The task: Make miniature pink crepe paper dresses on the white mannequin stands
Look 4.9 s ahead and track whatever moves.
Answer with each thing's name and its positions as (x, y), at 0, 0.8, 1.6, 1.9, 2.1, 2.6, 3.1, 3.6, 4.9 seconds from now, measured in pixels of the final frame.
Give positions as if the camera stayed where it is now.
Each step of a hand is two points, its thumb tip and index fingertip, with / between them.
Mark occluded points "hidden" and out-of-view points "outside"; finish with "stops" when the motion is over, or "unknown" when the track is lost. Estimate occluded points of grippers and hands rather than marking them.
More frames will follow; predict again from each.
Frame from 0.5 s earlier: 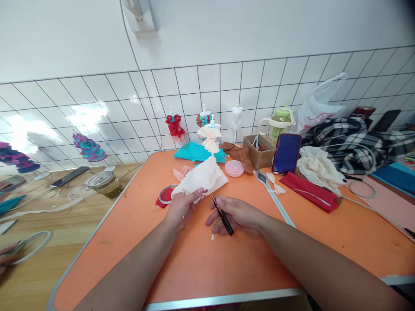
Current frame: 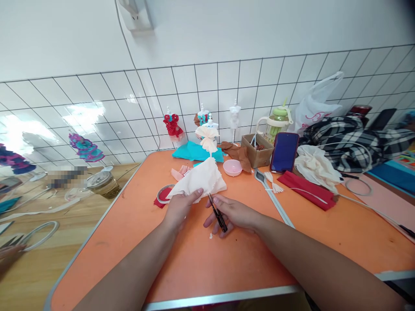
left hand: (204, 189)/(203, 184) (208, 195)/(205, 194) (207, 197)/(199, 204) (208, 199)/(198, 202) (210, 201)/(200, 205) (212, 202)/(209, 201) (210, 199)/(209, 197) (211, 199)/(202, 208) unknown

